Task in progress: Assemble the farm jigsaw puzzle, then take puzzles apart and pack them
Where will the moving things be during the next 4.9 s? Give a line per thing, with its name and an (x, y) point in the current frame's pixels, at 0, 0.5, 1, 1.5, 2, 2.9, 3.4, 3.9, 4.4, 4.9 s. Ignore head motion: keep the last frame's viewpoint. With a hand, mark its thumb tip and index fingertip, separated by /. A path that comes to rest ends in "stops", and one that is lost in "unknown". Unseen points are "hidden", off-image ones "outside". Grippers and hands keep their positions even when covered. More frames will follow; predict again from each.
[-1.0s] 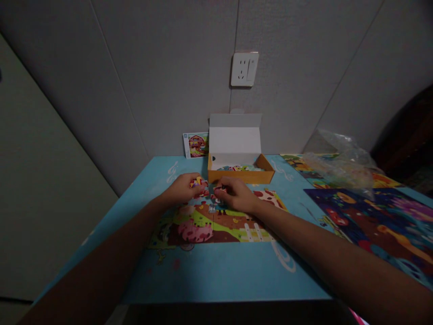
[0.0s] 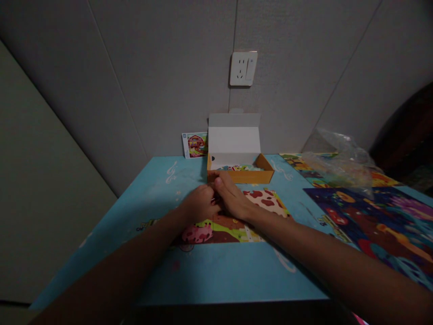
stack of jigsaw pieces: (214, 188) (213, 186) (214, 186) (218, 191) (221, 189) (214, 190) (218, 194) (217, 194) (219, 198) (219, 199)
left hand: (223, 203)/(223, 197) (218, 188)/(219, 186) (219, 189)/(221, 186) (227, 208)/(226, 190) (222, 195)/(227, 191) (219, 193)/(223, 188) (226, 209)/(225, 188) (223, 199)/(226, 196) (226, 203)/(228, 200) (226, 204)/(228, 202)
right hand: (216, 179)/(208, 175) (227, 196)/(213, 173) (232, 202)/(211, 173) (224, 170)/(210, 175) (237, 202)/(214, 184) (239, 222)/(226, 201) (235, 222)/(231, 208) (253, 208)/(249, 196) (258, 208)/(255, 196) (269, 202)/(261, 192)

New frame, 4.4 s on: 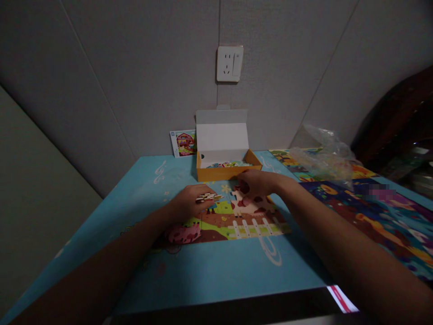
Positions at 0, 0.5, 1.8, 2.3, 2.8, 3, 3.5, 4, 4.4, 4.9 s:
stack of jigsaw pieces: (208, 197) (208, 198) (208, 197) (208, 197) (208, 197) (208, 195) (208, 199) (207, 199) (209, 198) (206, 186)
left hand: (215, 202)/(217, 199) (215, 203)/(217, 200) (214, 203)/(216, 200) (214, 202)/(216, 200) (214, 202)/(216, 200) (213, 199)/(216, 197) (215, 205)/(218, 203) (215, 205)/(219, 202) (215, 204)/(219, 201) (211, 186)/(213, 181)
right hand: (247, 205)/(244, 193) (258, 198)/(250, 189) (248, 219)/(246, 204) (250, 223)/(244, 207) (253, 231)/(248, 207) (251, 228)/(245, 204) (230, 204)/(230, 196) (222, 195)/(225, 187) (221, 184)/(232, 188) (206, 176)/(216, 181)

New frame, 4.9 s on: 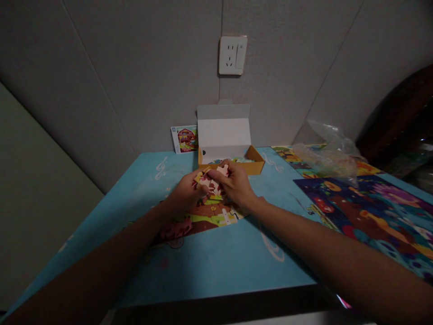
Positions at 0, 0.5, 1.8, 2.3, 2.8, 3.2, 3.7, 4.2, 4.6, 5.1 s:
stack of jigsaw pieces: (208, 182) (203, 179) (204, 176) (204, 177) (205, 180) (195, 173) (207, 183) (205, 184) (208, 174) (206, 184)
left hand: (213, 182)/(215, 177) (211, 185)/(210, 178) (212, 185)/(208, 182) (212, 185)/(209, 181) (212, 184)/(210, 182) (200, 167)/(201, 172) (211, 190)/(212, 178) (210, 190)/(211, 177) (209, 185)/(207, 167) (209, 192)/(210, 181)
right hand: (209, 172)/(218, 177) (232, 214)/(232, 192) (263, 220)/(262, 206) (231, 202)/(240, 190) (213, 185)/(216, 175) (213, 193)/(212, 184) (212, 190)/(211, 177) (210, 187)/(201, 172) (209, 184)/(211, 169) (214, 187)/(210, 179)

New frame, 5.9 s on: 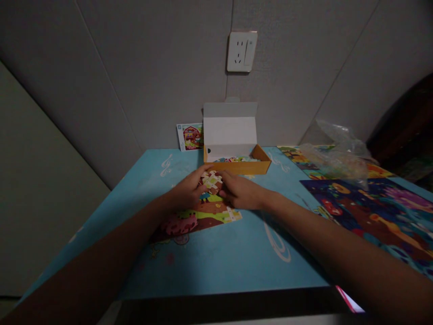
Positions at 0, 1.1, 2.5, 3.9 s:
stack of jigsaw pieces: (212, 181) (210, 179) (230, 159) (230, 159)
left hand: (207, 187)/(213, 167) (211, 185)/(212, 174) (206, 175)/(208, 168) (214, 210)/(213, 192)
right hand: (220, 192)/(215, 183) (216, 185)/(214, 182) (239, 158)/(232, 154) (224, 208)/(218, 188)

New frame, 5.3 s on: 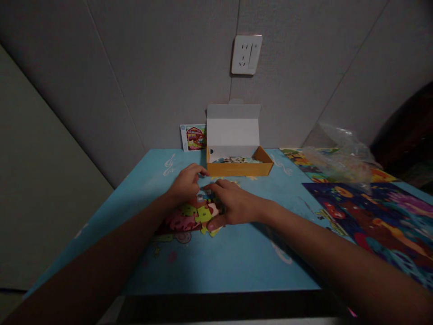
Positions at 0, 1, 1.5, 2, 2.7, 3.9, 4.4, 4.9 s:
farm jigsaw puzzle: (198, 218) (208, 207) (210, 206) (209, 205) (205, 206) (205, 211) stops
bunch of green and brown jigsaw pieces: (209, 213) (221, 197) (226, 191) (225, 188) (226, 187) (218, 176) (210, 182) (207, 185)
left hand: (196, 181)/(208, 176) (211, 182)/(211, 185) (214, 189)/(215, 183) (214, 186)/(215, 181) (213, 182)/(214, 180) (208, 168)/(210, 172) (204, 169)/(209, 174) (200, 164)/(205, 169)
right hand: (208, 233)/(203, 191) (225, 211)/(226, 195) (232, 202)/(233, 194) (230, 200)/(230, 191) (229, 198)/(229, 189) (214, 180)/(217, 174) (211, 180)/(213, 183) (198, 198)/(201, 180)

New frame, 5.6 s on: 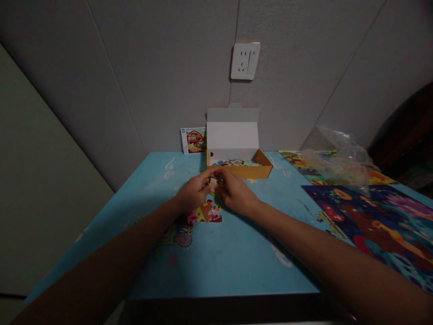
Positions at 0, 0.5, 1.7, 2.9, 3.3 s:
farm jigsaw puzzle: (205, 213) (196, 218) (205, 204) (213, 188) (212, 178)
bunch of green and brown jigsaw pieces: (214, 185) (205, 210) (210, 204) (213, 186) (212, 177)
left hand: (213, 186)/(221, 171) (196, 173)/(200, 164) (204, 193)/(202, 195) (217, 201)/(218, 186) (211, 180)/(208, 167)
right hand: (218, 188)/(213, 175) (202, 220)/(211, 201) (208, 216)/(210, 196) (216, 194)/(214, 179) (214, 188)/(217, 181)

